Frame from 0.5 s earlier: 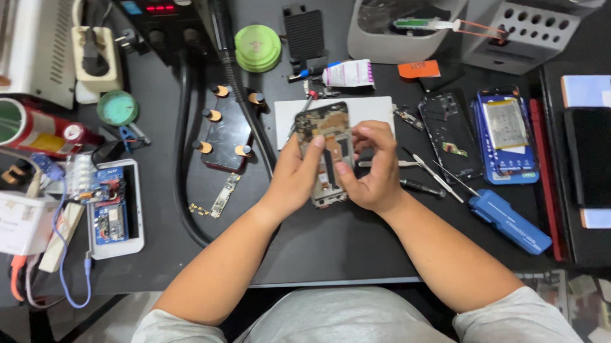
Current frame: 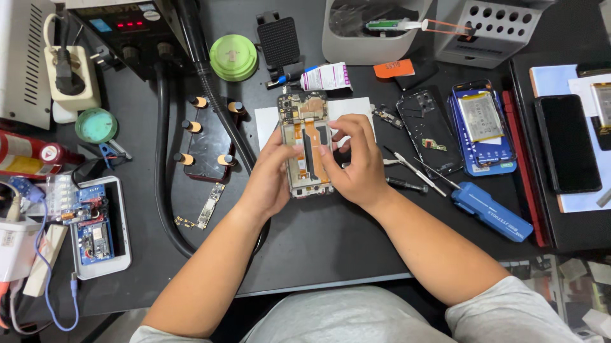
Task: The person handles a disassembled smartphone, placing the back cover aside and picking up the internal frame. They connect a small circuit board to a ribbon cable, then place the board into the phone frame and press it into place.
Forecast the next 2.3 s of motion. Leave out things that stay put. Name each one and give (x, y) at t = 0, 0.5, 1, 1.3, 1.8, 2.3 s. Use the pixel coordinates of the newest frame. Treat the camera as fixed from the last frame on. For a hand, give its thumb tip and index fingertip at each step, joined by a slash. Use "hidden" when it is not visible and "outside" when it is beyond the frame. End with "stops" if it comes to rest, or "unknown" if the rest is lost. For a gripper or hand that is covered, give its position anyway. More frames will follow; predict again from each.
disassembled smartphone frame with orange ribbon cables: (307, 144) (304, 143) (303, 137) (303, 137) (302, 139) (286, 134)
left hand: (298, 147)/(308, 119) (304, 149)/(302, 120) (303, 143)/(303, 118) (302, 144)/(302, 119) (302, 144)/(301, 121) (286, 137)/(282, 114)
right hand: (322, 149)/(333, 123) (320, 148)/(337, 118) (320, 145)/(328, 121) (317, 146)/(328, 120) (317, 150)/(327, 121) (312, 161)/(317, 132)

